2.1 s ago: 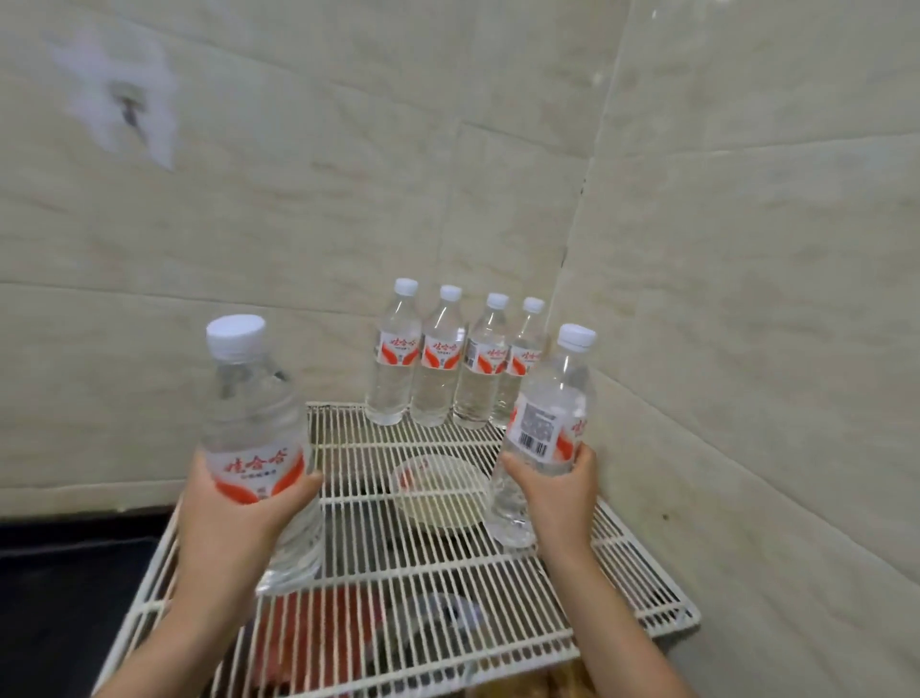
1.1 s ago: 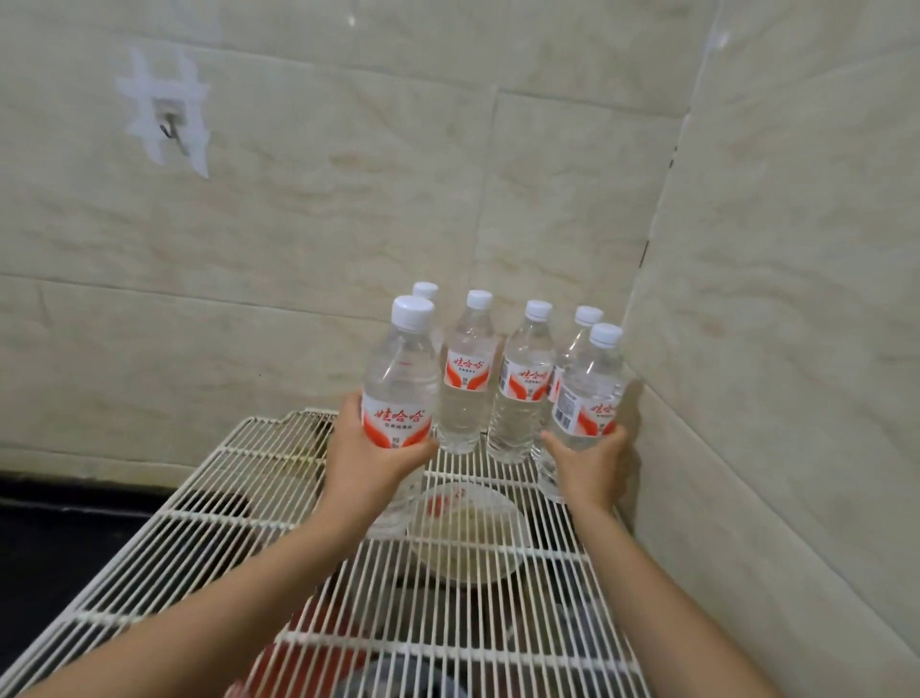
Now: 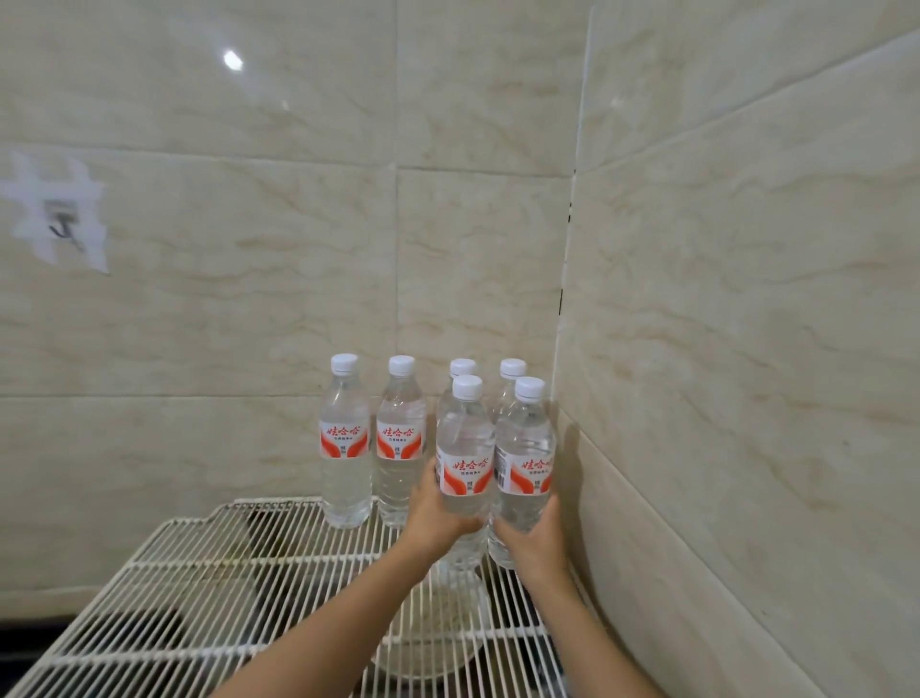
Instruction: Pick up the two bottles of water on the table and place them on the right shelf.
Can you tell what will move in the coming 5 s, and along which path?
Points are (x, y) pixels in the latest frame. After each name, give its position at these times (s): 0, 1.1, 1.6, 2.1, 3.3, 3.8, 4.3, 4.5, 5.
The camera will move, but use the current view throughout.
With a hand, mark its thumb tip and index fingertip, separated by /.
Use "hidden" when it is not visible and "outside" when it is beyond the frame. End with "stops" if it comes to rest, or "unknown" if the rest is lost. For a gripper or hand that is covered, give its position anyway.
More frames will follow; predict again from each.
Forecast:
left hand: (493, 528)/(462, 455) outside unknown
right hand: (483, 520)/(523, 483) outside unknown

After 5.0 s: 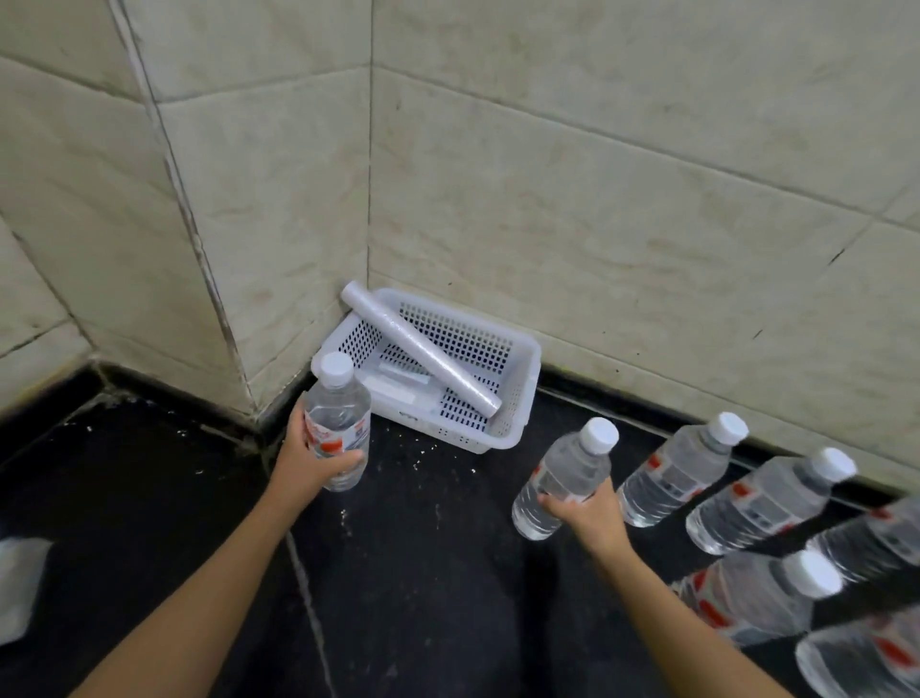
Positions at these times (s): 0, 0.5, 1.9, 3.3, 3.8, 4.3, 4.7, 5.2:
clear water bottle with red label: (338, 422) (363, 444) outside hidden hidden outside outside outside
clear water bottle with red label: (565, 479) (563, 516) hidden hidden hidden outside outside outside
left hand: (362, 466)/(318, 399) (389, 485)/(356, 432) unknown
right hand: (531, 499)/(560, 471) (519, 530)/(573, 517) unknown

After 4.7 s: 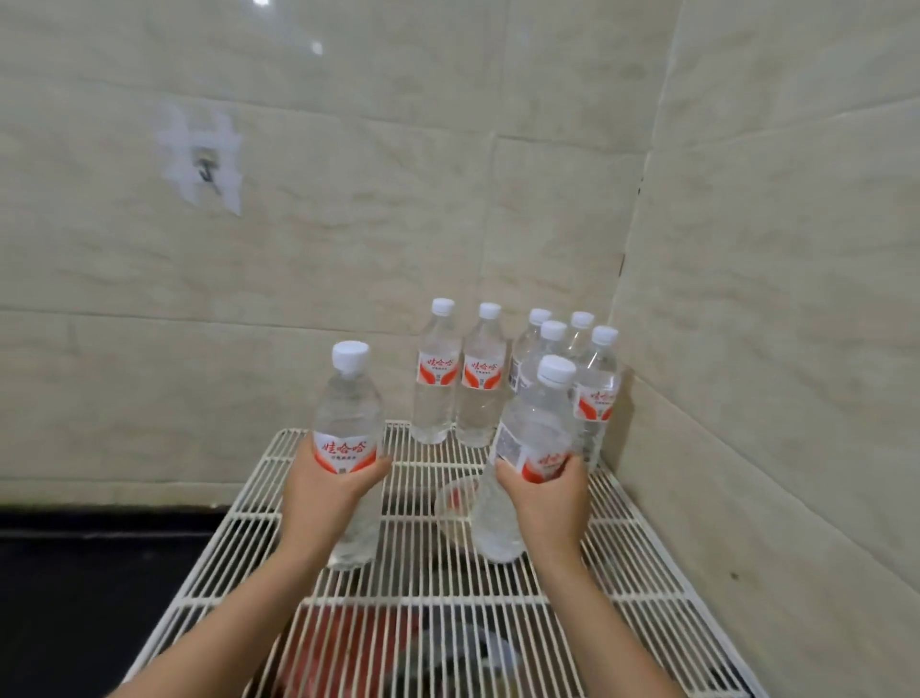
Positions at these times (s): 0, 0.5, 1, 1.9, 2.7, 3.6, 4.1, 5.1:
clear water bottle with red label: (348, 452) (346, 413) (415, 394) (446, 391) stops
clear water bottle with red label: (526, 458) (488, 401) stops
left hand: (393, 464)/(359, 440) (384, 424)/(354, 405) (448, 404)/(418, 384) (430, 410)/(394, 384) outside unknown
right hand: (491, 461)/(538, 455) (464, 401)/(504, 402) (460, 399)/(526, 385) (447, 402)/(497, 373) outside/(29, 566) unknown

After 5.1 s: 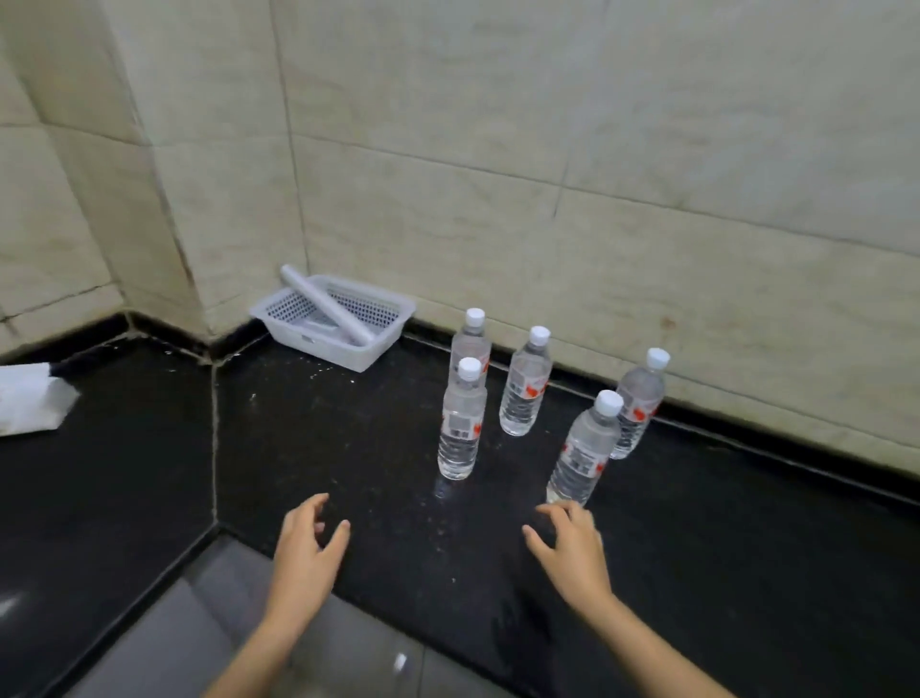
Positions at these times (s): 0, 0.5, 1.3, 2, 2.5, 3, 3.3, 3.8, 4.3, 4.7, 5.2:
clear water bottle with red label: (461, 419) (461, 419) (454, 422) (449, 459) (554, 692) outside outside hidden hidden hidden outside
clear water bottle with red label: (585, 450) (585, 450) (580, 458) (556, 607) outside hidden hidden hidden hidden hidden hidden
left hand: (342, 524)/(327, 496) (476, 463)/(452, 430) (471, 451)/(454, 416) (451, 499)/(453, 452) outside/(566, 684) outside outside unknown
right hand: (527, 528)/(537, 510) (583, 496)/(616, 461) (549, 466)/(588, 453) (509, 590)/(576, 604) outside unknown

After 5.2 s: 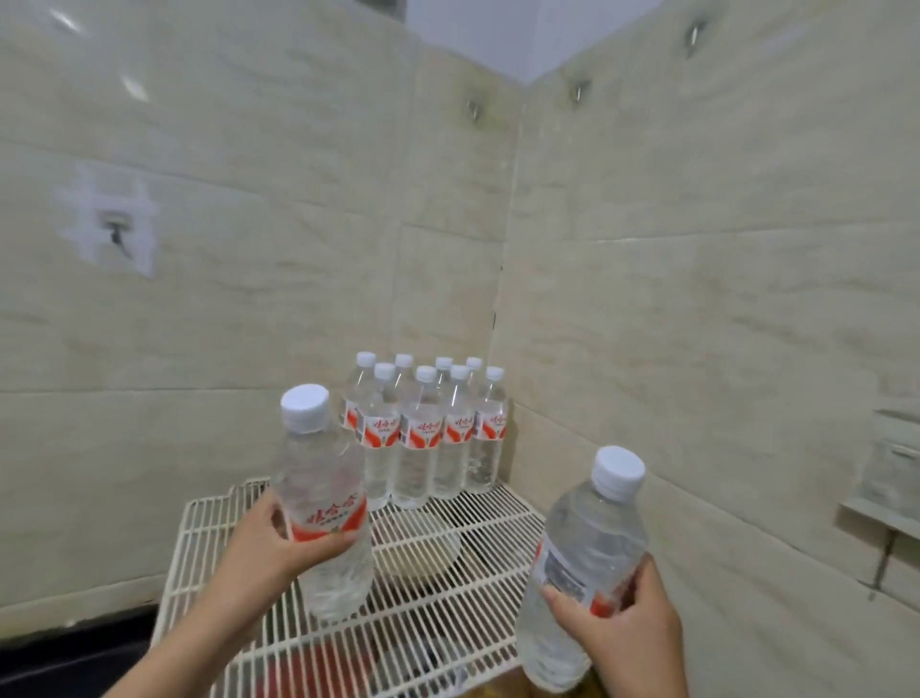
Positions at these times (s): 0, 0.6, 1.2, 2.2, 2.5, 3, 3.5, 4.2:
clear water bottle with red label: (322, 501) (380, 452) (456, 441) (480, 437) (480, 437) (480, 437) hidden hidden
clear water bottle with red label: (581, 568) (531, 458) (510, 446) (507, 443) (508, 438) (508, 438) hidden hidden
left hand: (363, 560)/(340, 485) (404, 481)/(384, 448) (477, 462)/(455, 433) (487, 471)/(455, 442) (423, 500)/(393, 478) outside unknown
right hand: (527, 603)/(590, 547) (505, 457)/(534, 442) (496, 445)/(522, 429) (503, 455)/(538, 424) (461, 479)/(468, 440) (294, 588)/(292, 536) unknown

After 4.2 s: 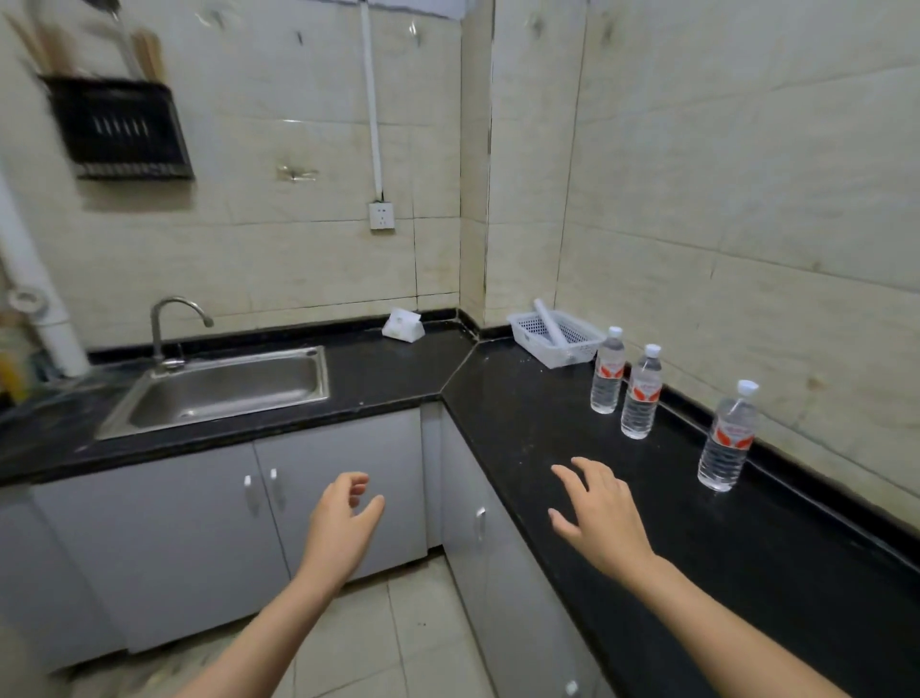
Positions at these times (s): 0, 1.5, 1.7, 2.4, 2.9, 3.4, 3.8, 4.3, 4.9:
clear water bottle with red label: (608, 370) (608, 370) (608, 370) (609, 370) (577, 385) (553, 422) (530, 527) outside hidden
clear water bottle with red label: (643, 391) (643, 391) (643, 391) (621, 405) (564, 442) (509, 518) (425, 662) outside hidden
left hand: (376, 492)/(368, 474) (535, 387)/(537, 384) (547, 381)/(548, 376) (609, 381)/(606, 367) (566, 395)/(583, 386) (539, 437)/(561, 421) (494, 542)/(543, 538) outside unknown
right hand: (557, 548)/(563, 493) (605, 416)/(634, 414) (613, 399)/(652, 403) (601, 392)/(627, 418) (554, 437)/(562, 443) (504, 505)/(511, 518) (436, 629)/(432, 678) outside unknown

